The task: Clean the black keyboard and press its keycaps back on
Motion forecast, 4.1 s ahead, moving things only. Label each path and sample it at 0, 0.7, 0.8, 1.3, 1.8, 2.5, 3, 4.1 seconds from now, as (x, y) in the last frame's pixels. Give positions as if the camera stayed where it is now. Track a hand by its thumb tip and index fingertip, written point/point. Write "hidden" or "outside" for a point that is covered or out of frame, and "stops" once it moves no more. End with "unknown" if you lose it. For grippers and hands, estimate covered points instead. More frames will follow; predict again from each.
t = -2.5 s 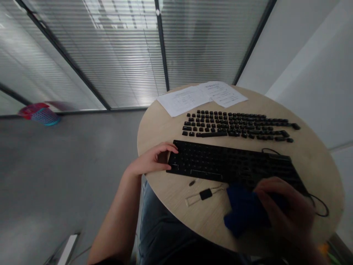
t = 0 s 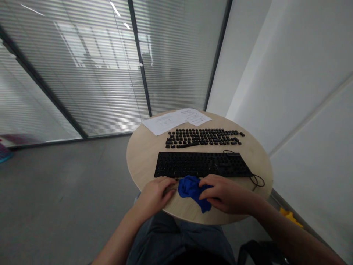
black keycap: (177, 130) (176, 128) (176, 128) (163, 137) (160, 153) stops
left hand: (171, 189)/(176, 185) (175, 130)/(177, 130) (175, 130)/(177, 130) (165, 137)/(165, 137) (159, 153)/(162, 153) (159, 154)/(161, 153) stops
right hand: (208, 198)/(200, 202) (199, 157)/(194, 159) (199, 157)/(194, 159) (202, 156)/(197, 158) (200, 157)/(196, 160) stops

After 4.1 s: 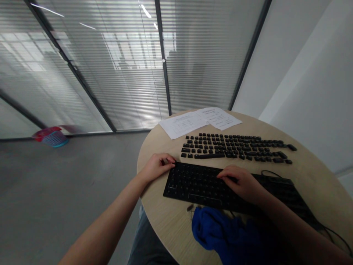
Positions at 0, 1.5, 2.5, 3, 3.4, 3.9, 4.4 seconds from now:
black keycap: (201, 134) (204, 130) (187, 152) (183, 160) (184, 163) stops
left hand: (173, 165)/(174, 164) (173, 165)/(174, 166) (173, 164)/(176, 164) (173, 163)/(174, 164) (172, 156)/(172, 161) (175, 157)/(173, 165) (176, 158)/(173, 166)
right hand: (225, 177)/(218, 179) (205, 131)/(203, 130) (186, 154)/(186, 150) (184, 161)/(181, 155) (185, 165)/(179, 158) stops

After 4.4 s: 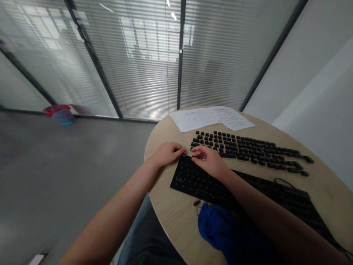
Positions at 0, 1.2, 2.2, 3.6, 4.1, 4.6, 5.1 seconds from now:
black keycap: (215, 132) (215, 131) (211, 132) (196, 159) (196, 159) hidden hidden
left hand: (184, 151)/(180, 158) (187, 150)/(181, 157) (187, 152)/(181, 156) (188, 155)/(188, 157) (192, 159)/(199, 160) (193, 161)/(198, 160) (192, 162)/(198, 160)
right hand: (193, 159)/(190, 152) (217, 133)/(212, 133) (211, 135)/(210, 133) (198, 162)/(195, 163) (227, 135)/(222, 135) (224, 131)/(223, 129) (219, 131)/(217, 131)

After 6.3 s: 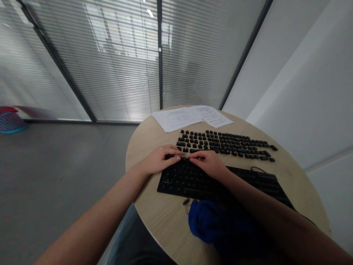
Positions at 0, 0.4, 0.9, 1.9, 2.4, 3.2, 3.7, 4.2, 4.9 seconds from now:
left hand: (180, 159)/(186, 155) (180, 159)/(186, 156) (180, 159)/(185, 155) (180, 159)/(186, 157) (181, 159)/(185, 157) (179, 161)/(185, 157) (179, 161)/(185, 157) (185, 166)/(190, 159) (183, 171)/(190, 159)
right hand: (191, 160)/(187, 159) (190, 162)/(186, 162) (189, 162)/(187, 162) (190, 163)/(187, 163) (190, 161)/(189, 160) (192, 161)/(189, 160) (192, 162)/(189, 163) (210, 137)/(207, 137) (210, 130)/(208, 129)

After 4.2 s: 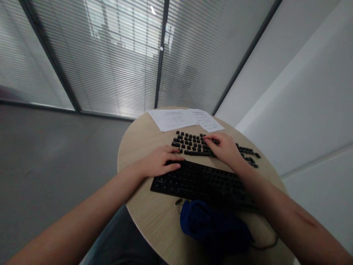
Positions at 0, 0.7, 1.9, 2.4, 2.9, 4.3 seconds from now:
black keycap: (204, 134) (205, 133) (194, 149) (187, 160) (186, 163) hidden
black keycap: hidden hidden (205, 137) (205, 137) (205, 137) (212, 134)
left hand: (180, 167)/(185, 160) (178, 171)/(185, 160) (176, 160)/(180, 156) (175, 157)/(173, 159) (187, 139)/(186, 144) (186, 159)/(191, 161)
right hand: (206, 140)/(202, 140) (204, 134)/(203, 133) (195, 150)/(193, 148) (189, 162)/(187, 161) (190, 164)/(186, 163) (214, 135)/(211, 134)

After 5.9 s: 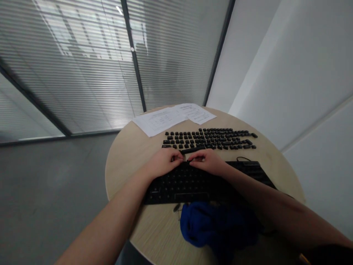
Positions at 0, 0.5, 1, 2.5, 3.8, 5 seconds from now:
black keycap: (201, 130) (201, 130) (201, 130) (199, 131) (194, 163) (192, 162)
left hand: (180, 160)/(182, 162) (181, 160)/(182, 162) (180, 160)/(182, 161) (181, 167)/(187, 169) (175, 163)/(181, 165) (174, 165)/(180, 167)
right hand: (191, 164)/(188, 162) (191, 165)/(188, 166) (191, 164)/(189, 165) (200, 132)/(198, 131) (196, 165)/(193, 167) (207, 129)/(204, 128)

